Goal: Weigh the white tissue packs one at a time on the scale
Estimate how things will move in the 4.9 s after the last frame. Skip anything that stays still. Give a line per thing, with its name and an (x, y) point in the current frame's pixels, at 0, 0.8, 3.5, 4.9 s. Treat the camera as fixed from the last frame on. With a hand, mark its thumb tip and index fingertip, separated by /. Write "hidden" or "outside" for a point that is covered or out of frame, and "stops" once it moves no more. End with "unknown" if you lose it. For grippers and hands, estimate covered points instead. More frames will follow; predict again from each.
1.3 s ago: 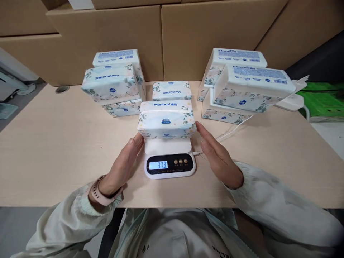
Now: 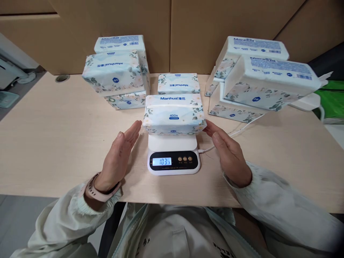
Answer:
white floral tissue pack: (271, 84) (271, 84) (268, 84) (178, 118)
left hand: (122, 127)/(143, 120) (120, 127)/(144, 124) (219, 96)/(235, 78) (125, 126)/(146, 112)

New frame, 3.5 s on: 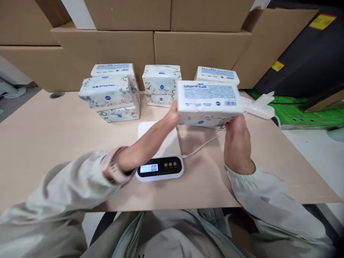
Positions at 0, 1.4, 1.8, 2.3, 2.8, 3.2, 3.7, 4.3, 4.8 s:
white floral tissue pack: (209, 104) (161, 128) (161, 128) (161, 128) (161, 128) (161, 128) (161, 95) (161, 107) (159, 105)
left hand: (180, 111)/(194, 99) (115, 136)/(134, 124) (116, 138)/(133, 125) (130, 146)/(132, 127) (130, 145)/(131, 129) (141, 145)/(139, 125) (147, 105)/(152, 91) (152, 109)/(151, 96) (199, 96)/(200, 101)

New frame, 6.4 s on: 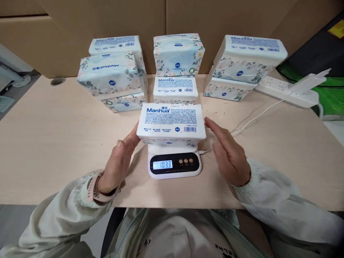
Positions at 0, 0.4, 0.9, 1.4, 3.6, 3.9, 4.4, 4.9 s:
white floral tissue pack: (249, 58) (249, 58) (249, 58) (249, 58) (291, 38) (183, 108) (173, 124) (174, 123)
left hand: (117, 138)/(151, 127) (118, 135)/(140, 119) (115, 133)/(139, 120) (136, 140)/(139, 120) unknown
right hand: (210, 144)/(208, 118) (213, 142)/(215, 116) (215, 142)/(215, 118) (209, 144)/(210, 118) (315, 103)/(279, 76) (218, 148)/(220, 100) (201, 148)/(193, 121) (238, 139)/(240, 116)

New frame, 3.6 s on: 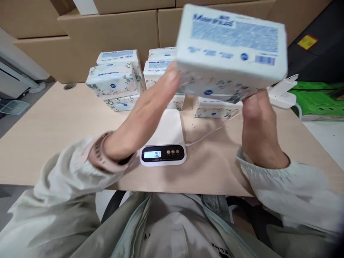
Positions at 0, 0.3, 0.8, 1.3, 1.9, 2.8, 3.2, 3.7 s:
white floral tissue pack: (228, 54) (163, 102) (161, 119) stops
right hand: (245, 95)/(232, 79) (188, 132)/(190, 97) (182, 137)/(176, 115) (210, 129)/(211, 110) (213, 129)/(205, 114) (212, 129)/(203, 116) (211, 129)/(203, 116) (211, 129)/(199, 119)

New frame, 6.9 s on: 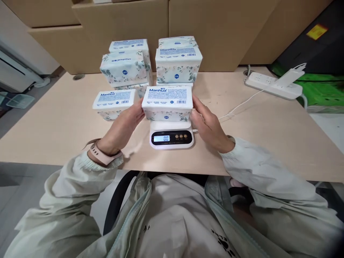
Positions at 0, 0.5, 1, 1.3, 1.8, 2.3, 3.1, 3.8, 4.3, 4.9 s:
white floral tissue pack: (178, 64) (178, 64) (178, 64) (178, 64) (178, 64) (178, 64) (178, 64) (178, 64) (178, 64) (172, 66)
white floral tissue pack: (168, 102) (168, 102) (168, 102) (168, 102) (168, 102) (168, 102) (168, 102) (104, 77) (102, 86) (102, 86)
left hand: (144, 101)/(157, 98) (122, 97)/(143, 92) (121, 101)/(140, 90) (122, 102)/(143, 93) (121, 104)/(141, 94) (120, 104)/(141, 96) (123, 109)/(141, 96) (93, 94)/(80, 72) (82, 93)/(52, 63) (139, 67)/(154, 61)
right hand: (191, 112)/(188, 93) (210, 110)/(206, 89) (241, 105)/(234, 84) (239, 110)/(232, 87) (227, 111)/(219, 91) (223, 110)/(210, 97) (221, 110)/(203, 101) (134, 91)/(127, 72) (176, 68)/(167, 72) (197, 77)/(187, 65)

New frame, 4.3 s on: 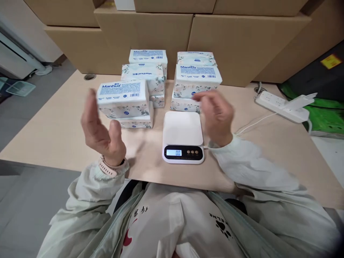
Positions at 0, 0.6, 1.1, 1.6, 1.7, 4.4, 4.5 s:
white floral tissue pack: (185, 105) (185, 105) (185, 105) (185, 105) (185, 105) (193, 97) (193, 97)
white floral tissue pack: (197, 80) (195, 90) (186, 117) stops
left hand: (116, 118)/(98, 97) (169, 94)/(179, 84) (155, 134)/(159, 116) (150, 134)/(159, 118) (150, 134)/(159, 118) (183, 85)/(189, 91) (185, 85)/(190, 89)
right hand: (203, 97)/(190, 95) (221, 108)/(209, 89) (224, 134)/(221, 118) (223, 133)/(216, 128) (222, 133)/(215, 130) (200, 87)/(198, 85) (199, 88)/(200, 84)

